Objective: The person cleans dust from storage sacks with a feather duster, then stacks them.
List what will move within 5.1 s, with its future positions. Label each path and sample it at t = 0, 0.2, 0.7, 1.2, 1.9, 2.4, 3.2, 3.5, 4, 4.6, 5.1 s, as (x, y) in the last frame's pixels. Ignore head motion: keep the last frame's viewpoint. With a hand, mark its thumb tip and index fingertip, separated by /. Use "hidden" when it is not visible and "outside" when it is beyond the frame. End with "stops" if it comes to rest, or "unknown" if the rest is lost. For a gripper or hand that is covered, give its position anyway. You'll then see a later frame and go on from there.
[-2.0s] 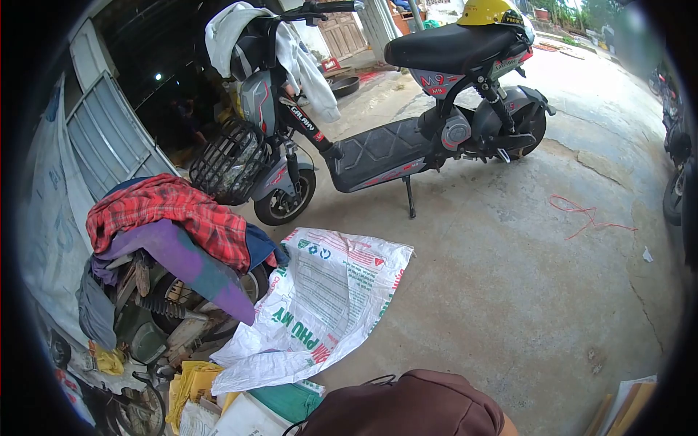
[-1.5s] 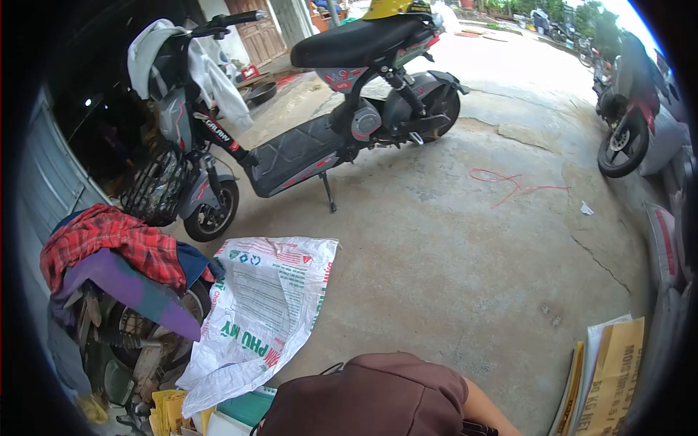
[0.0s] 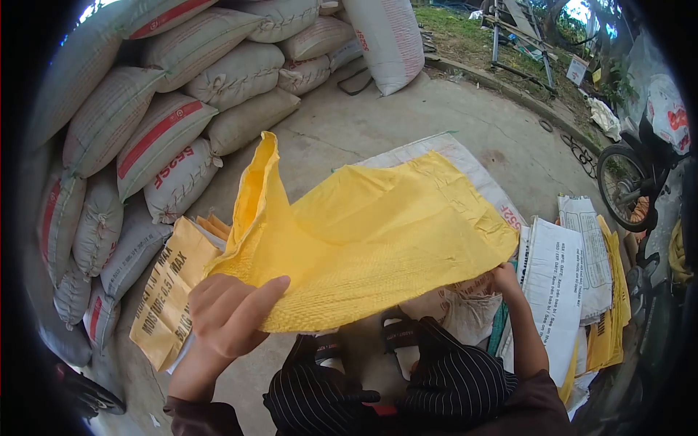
yellow woven URAE sack: (365, 240) (315, 157) (365, 158) (331, 223) (330, 226) (323, 199) (341, 239) (337, 253) (342, 253) (343, 268) (346, 271)
pink, yellow and green feather duster: hidden hidden (522, 124) (403, 170) (355, 246) (441, 271) (495, 189) (417, 208) (492, 222) (407, 230) (326, 235)
left hand: (273, 295)/(276, 276) (123, 112)/(138, 109) (179, 126)/(189, 134) (248, 262)/(243, 275) (316, 301)/(315, 300) (275, 234)/(281, 230) (278, 319)/(276, 318) (265, 335)/(264, 335) (255, 334)/(255, 335) (241, 340)/(240, 341) (245, 343)/(244, 343)
right hand: (491, 267)/(487, 272) (564, 247)/(560, 257) (596, 134)/(598, 141) (442, 197)/(447, 203) (400, 285)/(405, 297) (486, 288)/(498, 295) (493, 228)/(489, 239) (443, 268)/(446, 278) (485, 262)/(485, 269) (449, 269)/(453, 271) (380, 266)/(386, 266)

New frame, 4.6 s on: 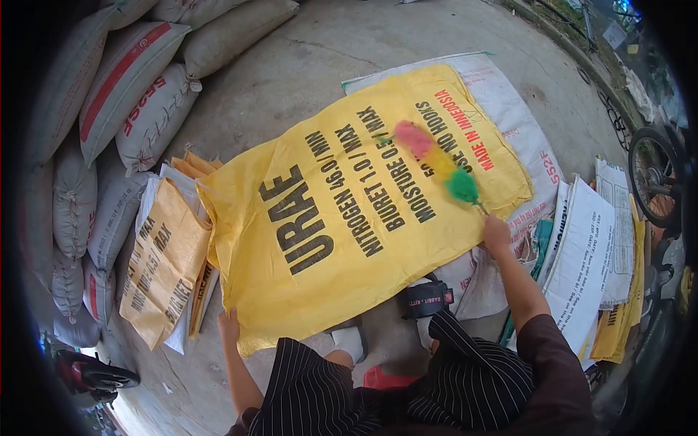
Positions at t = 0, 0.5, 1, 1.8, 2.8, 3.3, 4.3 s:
yellow woven URAE sack: (354, 207) (358, 211) (350, 211) (390, 198) (413, 183) (405, 183) (396, 193)
pink, yellow and green feather duster: (438, 166) (334, 169) (500, 117) (584, 119) (443, 149) (334, 170) (433, 172)
left hand: (235, 309)/(234, 308) (240, 311)/(240, 310) (244, 312)/(241, 311) (270, 264)/(269, 264) (309, 275)/(312, 275) (310, 280)/(312, 280) (277, 256)/(280, 248)
right hand: (486, 222)/(490, 225) (406, 213)/(413, 214) (515, 173)/(516, 180) (567, 172)/(571, 180) (482, 223)/(484, 228) (407, 191)/(417, 195) (460, 234)/(460, 242)

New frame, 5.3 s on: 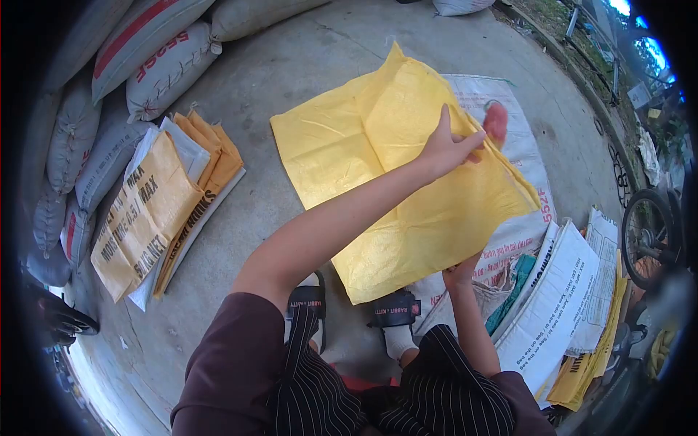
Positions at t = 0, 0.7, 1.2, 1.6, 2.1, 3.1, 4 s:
yellow woven URAE sack: (404, 180) (388, 178) (381, 171) (378, 173) (363, 178) (359, 172) (317, 106)
pink, yellow and green feather duster: (494, 125) (485, 115) (498, 58) (502, 112) (399, 193) (417, 177) (362, 246)
left hand: (470, 132)/(440, 109) (327, 180)/(302, 162) (302, 186)/(298, 193) (309, 191)/(311, 207) (313, 205)/(311, 194) (324, 182)/(316, 180) (335, 135)/(338, 127)
right hand: (481, 243)/(459, 230) (487, 189)/(490, 185) (500, 151)/(501, 150) (507, 179)/(510, 185) (432, 258)/(434, 268) (442, 253)/(442, 272) (433, 309)/(435, 325)

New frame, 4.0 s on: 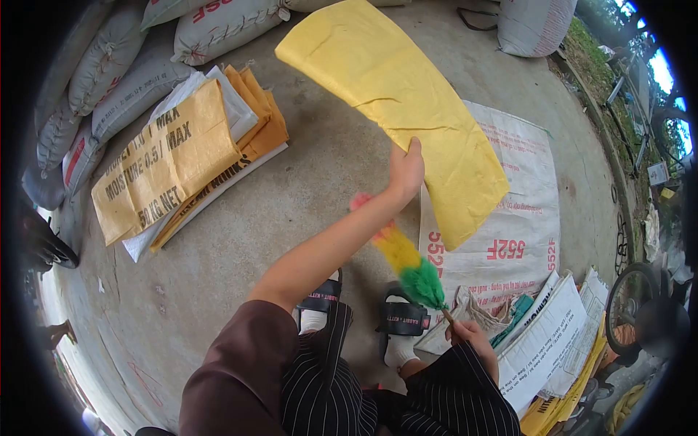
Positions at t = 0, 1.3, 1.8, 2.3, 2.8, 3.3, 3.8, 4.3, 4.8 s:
yellow woven URAE sack: (404, 109) (354, 195) (375, 196) (380, 195) (390, 185) (481, 212) (431, 225) stops
pink, yellow and green feather duster: (399, 253) (319, 241) (500, 204) (356, 220) (495, 202) (534, 269) (581, 267) (413, 232) (437, 210)
left hand: (415, 143)/(415, 135) (282, 249)/(284, 243) (302, 246)/(302, 239) (280, 222)/(286, 224) (313, 164)/(308, 163) (411, 258)/(444, 253) (338, 244)/(347, 235) (332, 245)/(334, 245) (330, 243)/(333, 240)
right hand: (453, 326)/(450, 341) (394, 305)/(402, 309) (487, 262)/(485, 269) (418, 267)/(425, 271) (507, 274)/(499, 288) (537, 282)/(526, 299) (528, 301)/(516, 306) (462, 293)/(464, 294) (472, 279)/(471, 286)

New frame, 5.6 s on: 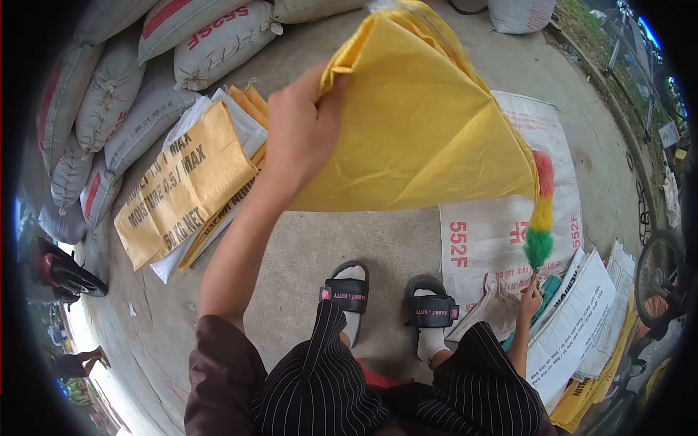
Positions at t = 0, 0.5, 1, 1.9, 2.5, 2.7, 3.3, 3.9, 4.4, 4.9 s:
yellow woven URAE sack: (414, 125) (178, 156) (181, 166) (188, 161) stops
pink, yellow and green feather duster: (541, 213) (496, 209) (473, 206) (494, 206) (564, 282) (567, 276) hidden (643, 112) (657, 189) (540, 274)
white woven sack with black print: (569, 327) (569, 327) (569, 327) (569, 327) (569, 327) (579, 336) (597, 244) (498, 226) (457, 220) (457, 228)
left hand: (337, 90)/(338, 77) (103, 215)/(94, 222) (192, 205)/(207, 209) (170, 229)/(169, 233) (302, 241)/(303, 219) (318, 238)/(323, 219) (475, 260)/(481, 251) (345, 217)/(338, 225) (257, 228)/(255, 239) (291, 256)/(279, 263)
right hand: (534, 280)/(524, 292) (516, 276)/(510, 289) (502, 272)/(497, 286) (506, 283)/(503, 292) (540, 336)/(551, 343) (554, 333)/(554, 337) (614, 209)/(599, 202) (596, 207)/(589, 217) (676, 236)/(677, 250) (508, 320)/(503, 328)

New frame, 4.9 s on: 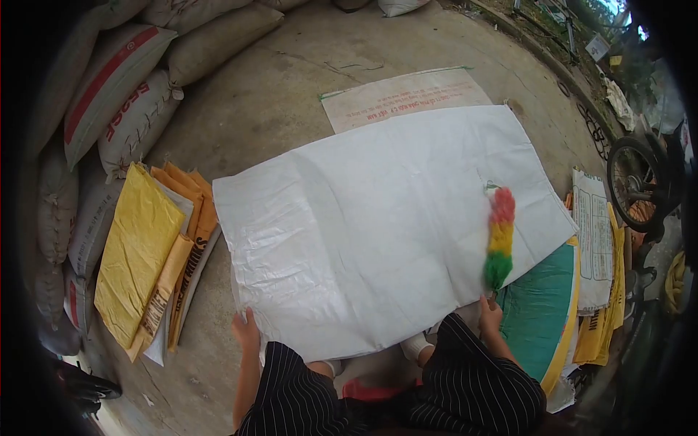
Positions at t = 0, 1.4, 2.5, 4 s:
pink, yellow and green feather duster: (501, 238) (511, 249) (399, 214) (313, 157)
white woven sack with black print: (393, 229) (366, 196) (362, 186) (356, 198)
left hand: (250, 308)/(243, 317) (268, 286)/(270, 296) (282, 288)/(287, 290) (288, 303)/(283, 310)
right hand: (484, 294)/(483, 302) (530, 305)/(532, 306) (445, 256)/(448, 260) (362, 200)/(370, 204)

